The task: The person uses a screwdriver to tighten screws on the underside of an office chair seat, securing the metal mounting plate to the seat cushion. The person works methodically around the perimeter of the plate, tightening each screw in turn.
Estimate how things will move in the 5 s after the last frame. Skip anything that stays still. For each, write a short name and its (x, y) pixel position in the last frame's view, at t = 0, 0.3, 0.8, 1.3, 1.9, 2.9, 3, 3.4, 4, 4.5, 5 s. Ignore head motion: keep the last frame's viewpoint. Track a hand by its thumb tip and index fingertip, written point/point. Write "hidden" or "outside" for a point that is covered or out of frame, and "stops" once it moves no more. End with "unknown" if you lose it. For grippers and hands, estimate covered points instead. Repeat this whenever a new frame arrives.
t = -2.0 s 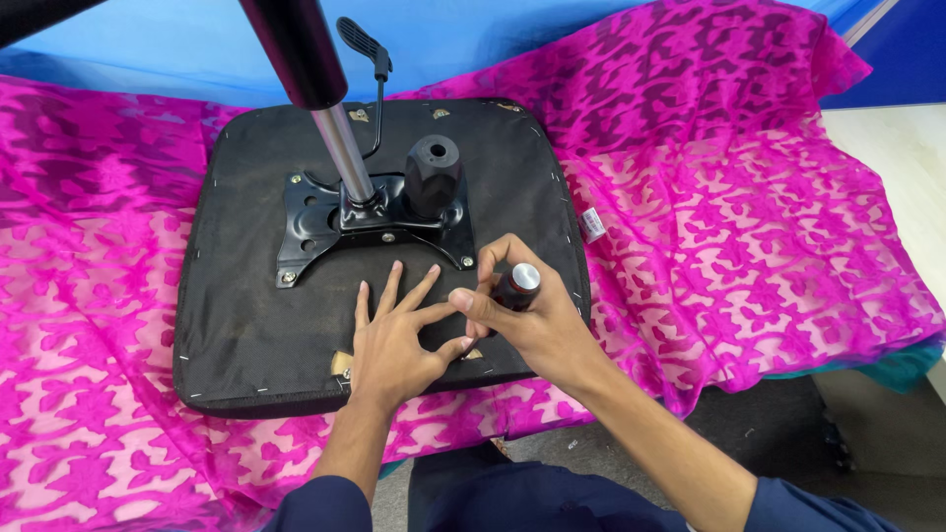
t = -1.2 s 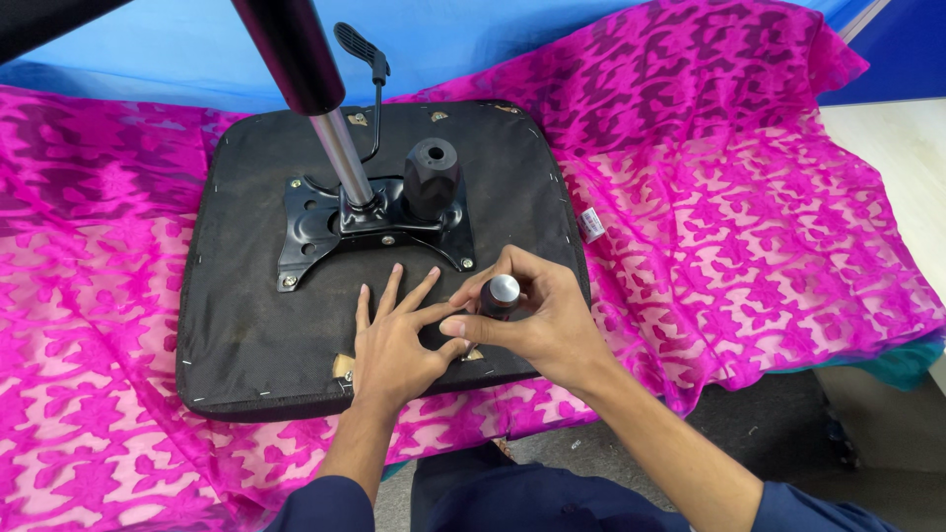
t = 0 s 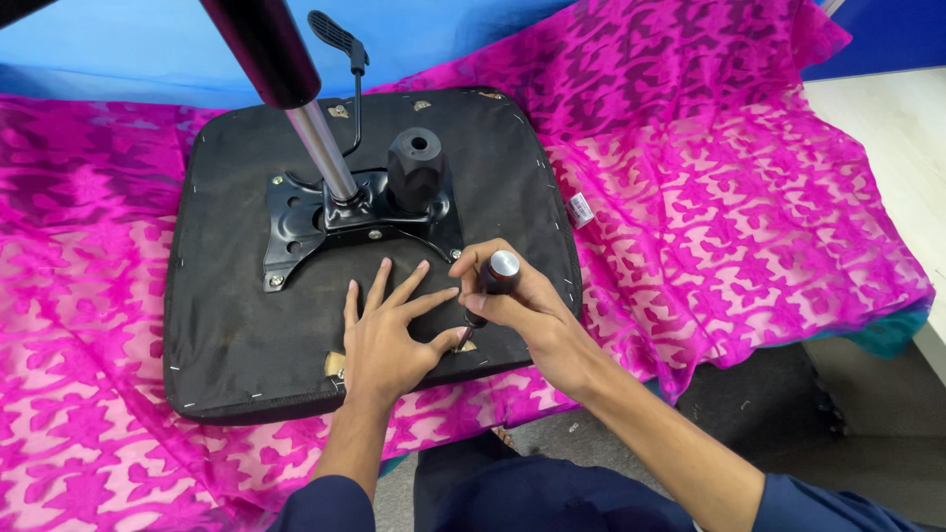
black and red screwdriver: (491, 288) (484, 294) (524, 291) (502, 280) (483, 292) (479, 299) (477, 299) (497, 268) (481, 277) (488, 283) (468, 262)
left hand: (468, 340)/(457, 290) (461, 341)/(460, 289) (470, 344)/(458, 292) (467, 340)/(458, 292) (467, 340)/(454, 295) (467, 328)/(460, 287) (465, 327)/(460, 285) (469, 339)/(461, 290) (461, 328)/(456, 293) (460, 324)/(447, 294) (454, 322)/(449, 288)
right hand: (473, 298)/(460, 281) (452, 315)/(460, 279) (476, 282)/(503, 282) (485, 295)/(480, 267) (453, 309)/(458, 275) (438, 321)/(477, 290) (435, 321)/(467, 286) (470, 274)/(470, 234) (447, 299)/(466, 271) (435, 290)/(449, 289) (444, 268)/(447, 255)

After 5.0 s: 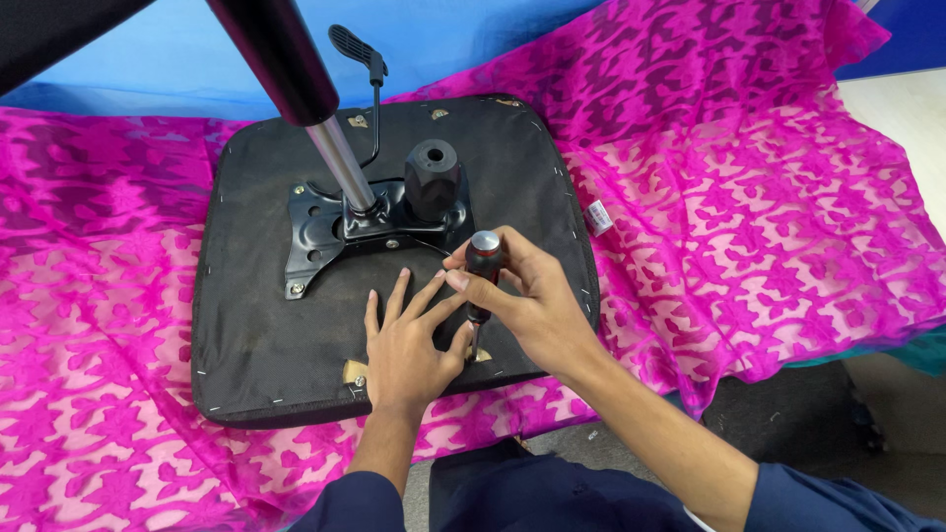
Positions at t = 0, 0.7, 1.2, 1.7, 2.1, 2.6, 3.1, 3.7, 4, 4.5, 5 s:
black and red screwdriver: (480, 270) (489, 285) (520, 302) (498, 292) (566, 268) (637, 268) (659, 280) (668, 290) (666, 297) (658, 294) (645, 287)
left hand: (470, 329)/(463, 296) (464, 319)/(461, 291) (470, 322)/(463, 292) (476, 344)/(468, 294) (481, 346)/(467, 296) (469, 321)/(463, 292) (466, 319)/(460, 288) (451, 303)/(452, 287) (447, 303)/(438, 270) stops
right hand: (456, 277)/(459, 264) (470, 293)/(460, 265) (471, 296)/(509, 282) (476, 311)/(477, 282) (546, 259)/(566, 235) (617, 271)/(631, 235) (635, 288)/(649, 251) (647, 295)/(665, 262) (639, 306)/(655, 271) (630, 306)/(649, 269) (589, 288)/(628, 262)

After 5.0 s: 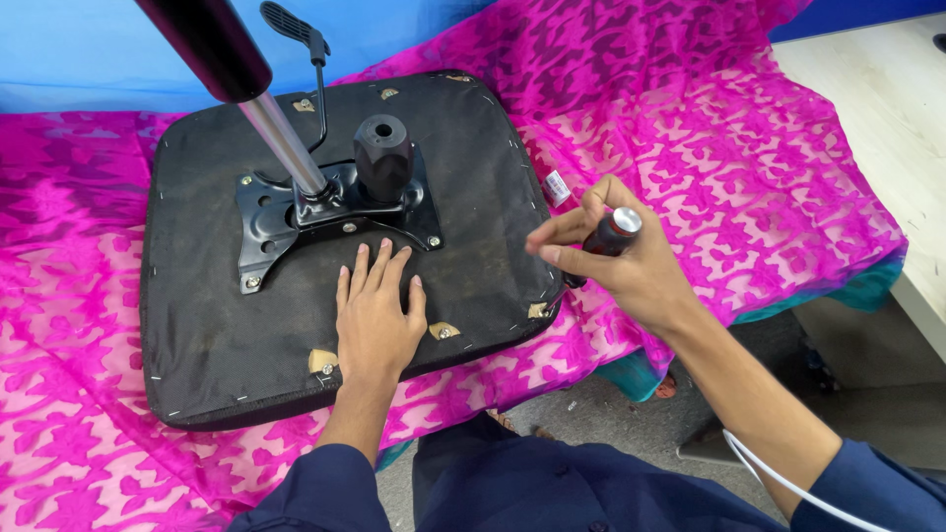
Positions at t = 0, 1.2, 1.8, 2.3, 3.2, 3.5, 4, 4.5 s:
black and red screwdriver: (602, 244) (582, 253) (567, 227) (585, 249) (552, 256) (524, 264) (450, 257) (366, 283)
left hand: (414, 280)/(402, 250) (415, 280)/(406, 251) (415, 279)/(407, 249) (413, 280)/(405, 250) (414, 283)/(405, 254) (366, 300)/(365, 277) (301, 314)/(293, 293) (293, 323)/(292, 295)
right hand: (548, 250)/(584, 221) (603, 210)/(558, 222) (541, 262)/(586, 270) (538, 256)/(588, 286) (554, 235)/(560, 223) (519, 231)/(545, 216) (438, 234)/(466, 210) (348, 281)/(363, 253)

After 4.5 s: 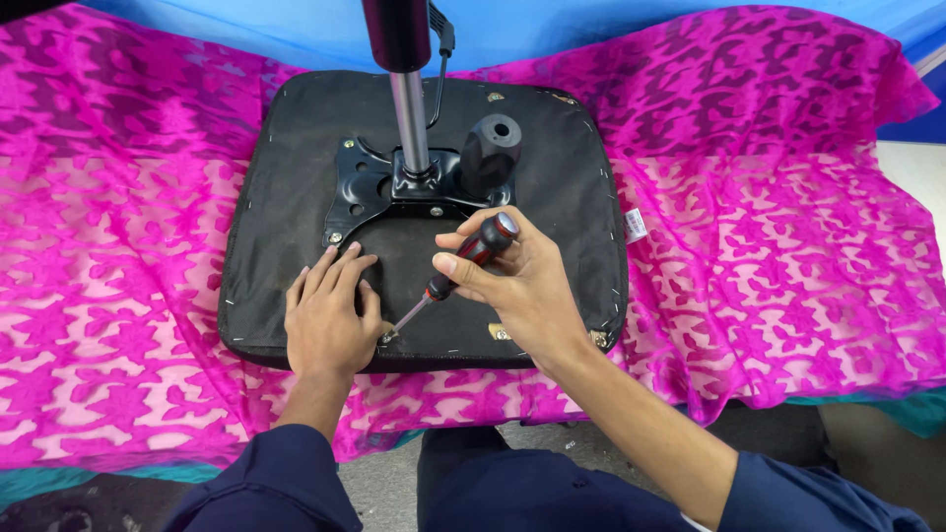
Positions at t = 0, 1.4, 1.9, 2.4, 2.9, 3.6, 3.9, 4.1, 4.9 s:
black and red screwdriver: (458, 266) (430, 264) (356, 250) (370, 267) (340, 250) (366, 285) (332, 269) (334, 285) (351, 266)
right hand: (445, 260)/(461, 238) (371, 271)/(399, 245) (323, 261)/(323, 243) (300, 283)/(355, 262) (327, 249)/(308, 245) (302, 305)/(336, 282) (311, 280)/(289, 276) (306, 319)/(312, 283) (319, 274)/(311, 267)

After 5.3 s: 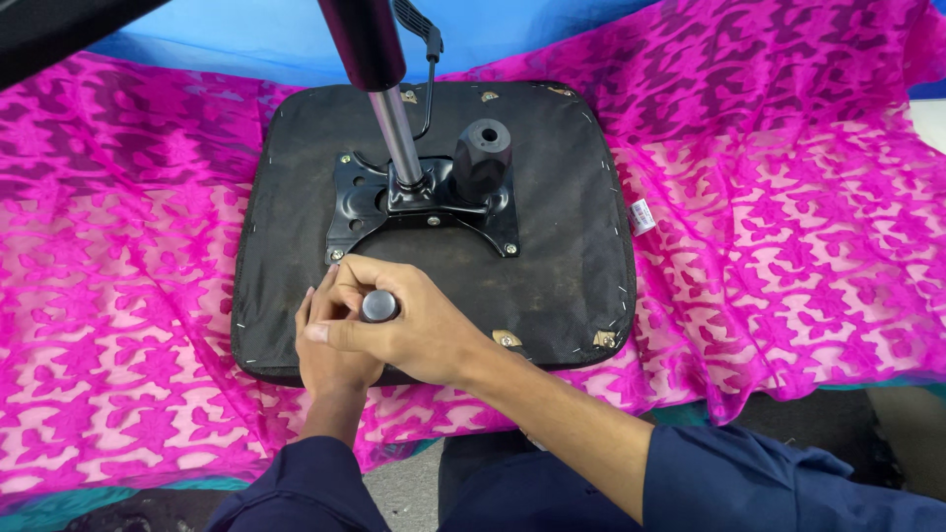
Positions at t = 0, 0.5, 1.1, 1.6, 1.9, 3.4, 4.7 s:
black and red screwdriver: (378, 309) (321, 324) (371, 316) (344, 307) (325, 302) (349, 305) (385, 286)
left hand: (384, 307)/(370, 280) (376, 299)/(357, 280) (380, 308)/(363, 277) (377, 297)/(358, 271) (367, 292)/(353, 283) (387, 298)/(355, 259) (364, 299)/(347, 264)
right hand: (301, 336)/(369, 322) (281, 346)/(292, 343) (296, 337)/(363, 331) (281, 329)/(312, 319) (284, 336)/(307, 321) (282, 341)/(342, 315) (328, 290)/(344, 292)

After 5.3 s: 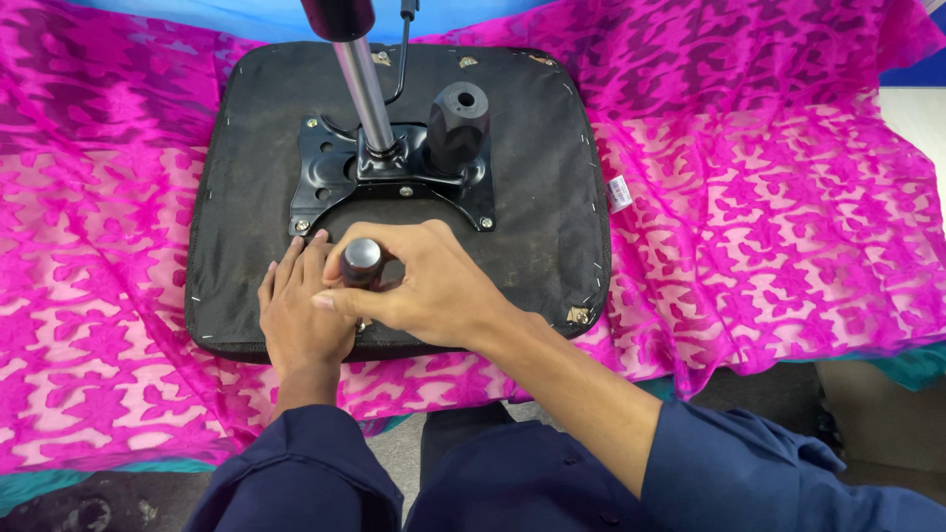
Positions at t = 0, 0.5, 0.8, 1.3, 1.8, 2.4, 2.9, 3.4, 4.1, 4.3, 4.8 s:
black and red screwdriver: (362, 269) (507, 217) (544, 243) (550, 247) (551, 258) (524, 241) (521, 249) (517, 231) (531, 245) (507, 243) (532, 251)
left hand: (353, 270)/(335, 250) (339, 272)/(335, 241) (389, 242)/(380, 219) stops
right hand: (324, 305)/(342, 281) (479, 211)/(488, 201) (519, 241)/(526, 231) (530, 247)/(534, 234) (528, 253)/(534, 244) (504, 224)/(514, 204) (486, 235)/(521, 216) (508, 226)/(508, 189) (482, 234)/(517, 225) (483, 241)/(496, 209) (487, 242)/(528, 225)

